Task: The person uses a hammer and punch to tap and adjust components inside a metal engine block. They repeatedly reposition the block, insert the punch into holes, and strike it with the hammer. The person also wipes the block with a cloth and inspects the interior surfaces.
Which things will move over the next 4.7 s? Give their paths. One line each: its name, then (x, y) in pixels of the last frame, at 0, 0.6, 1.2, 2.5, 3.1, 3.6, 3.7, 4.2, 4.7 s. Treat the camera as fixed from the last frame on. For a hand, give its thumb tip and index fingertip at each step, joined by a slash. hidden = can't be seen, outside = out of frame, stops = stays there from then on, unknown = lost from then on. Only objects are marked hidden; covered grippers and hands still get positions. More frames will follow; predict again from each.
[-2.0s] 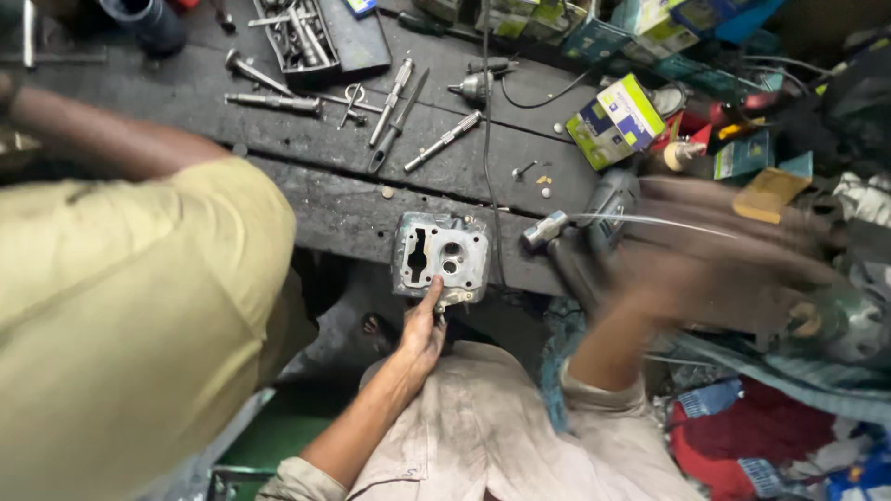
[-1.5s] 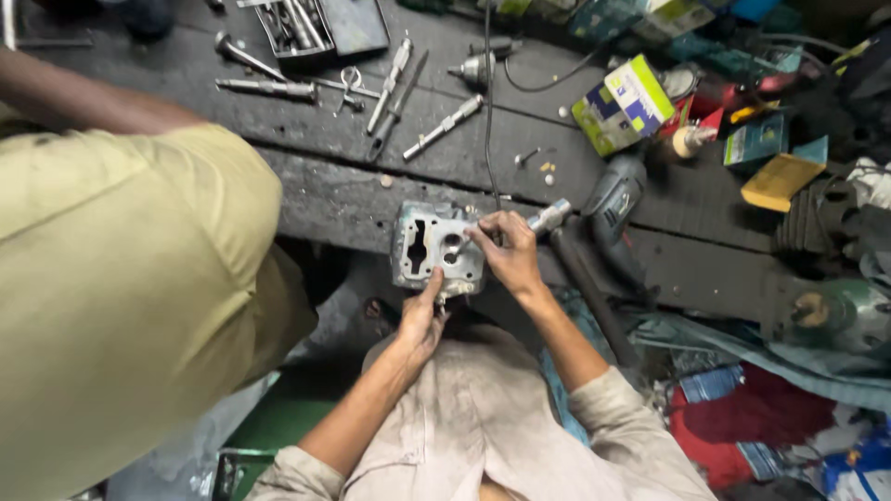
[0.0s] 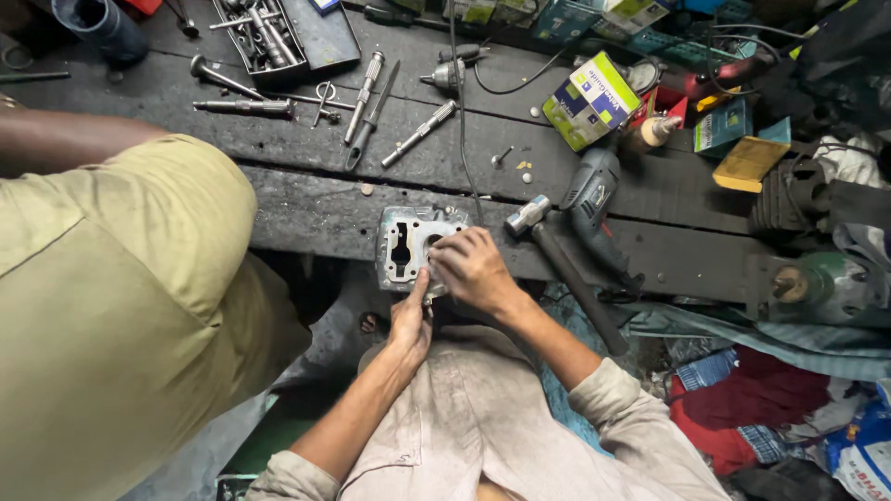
metal engine cylinder head: (422, 250) (421, 248) (425, 248) (428, 243) (429, 231) (449, 178) stops
left hand: (423, 273)/(431, 275) (420, 269)/(430, 267) (422, 269)/(431, 267) (425, 269)/(430, 267) (426, 272)/(433, 257) (461, 232)/(448, 146) (460, 235)/(447, 151) (451, 221)/(448, 153) (447, 221)/(446, 152)
right hand: (435, 266)/(434, 255) (433, 263)/(438, 251) (437, 263)/(442, 254) (444, 270)/(439, 249) (455, 234)/(450, 210) (477, 149)/(463, 137) (477, 150)/(466, 143) stops

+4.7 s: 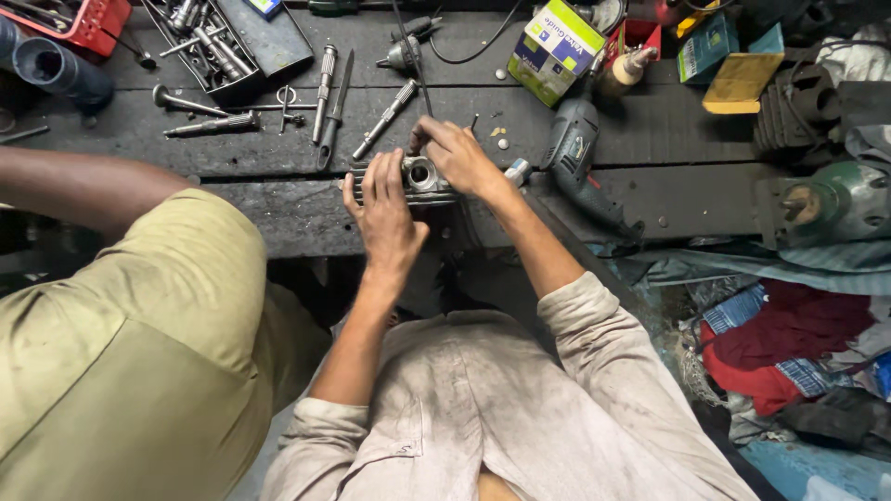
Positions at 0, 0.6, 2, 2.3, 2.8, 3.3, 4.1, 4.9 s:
right hand: (429, 145)/(421, 141) (431, 144)/(420, 137) (430, 147)/(420, 142) (430, 147)/(419, 139) (432, 139)/(418, 132) (432, 141)/(416, 132) (412, 138)/(420, 143) (408, 132)/(414, 132)

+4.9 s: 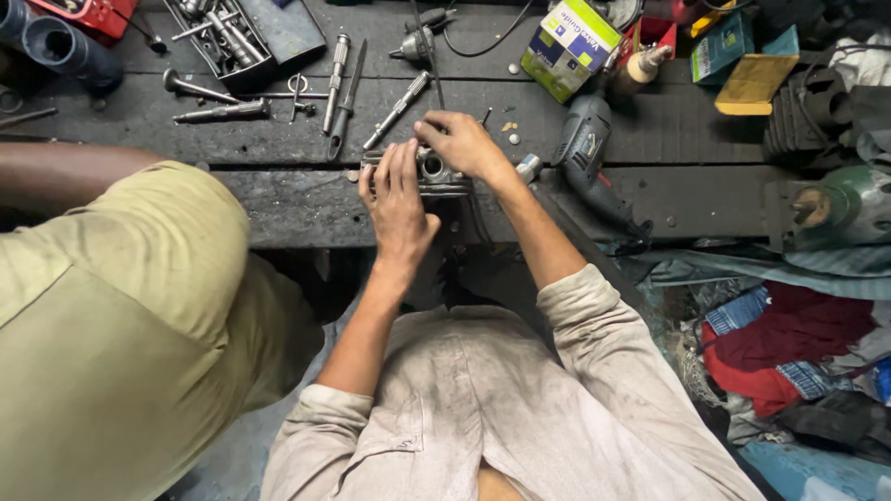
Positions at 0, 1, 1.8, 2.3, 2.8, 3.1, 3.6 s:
metal engine cylinder head: (418, 174) (417, 182) (417, 178) (412, 226) (415, 244) (411, 238) (465, 292)
thin metal engine valve: hidden hidden hidden (420, 225) (466, 196) (534, 172) hidden
left hand: (423, 210)/(410, 143) (427, 221)/(408, 150) (423, 213)/(409, 146) (396, 265)/(414, 263) (408, 269)/(420, 268) (416, 276)/(393, 257) (395, 312)/(428, 273)
right hand: (417, 126)/(423, 127) (416, 127)/(419, 128) (414, 130)/(416, 126) (418, 235)/(417, 218) (500, 170)/(498, 149) (533, 164)/(536, 155) (503, 227)/(460, 240)

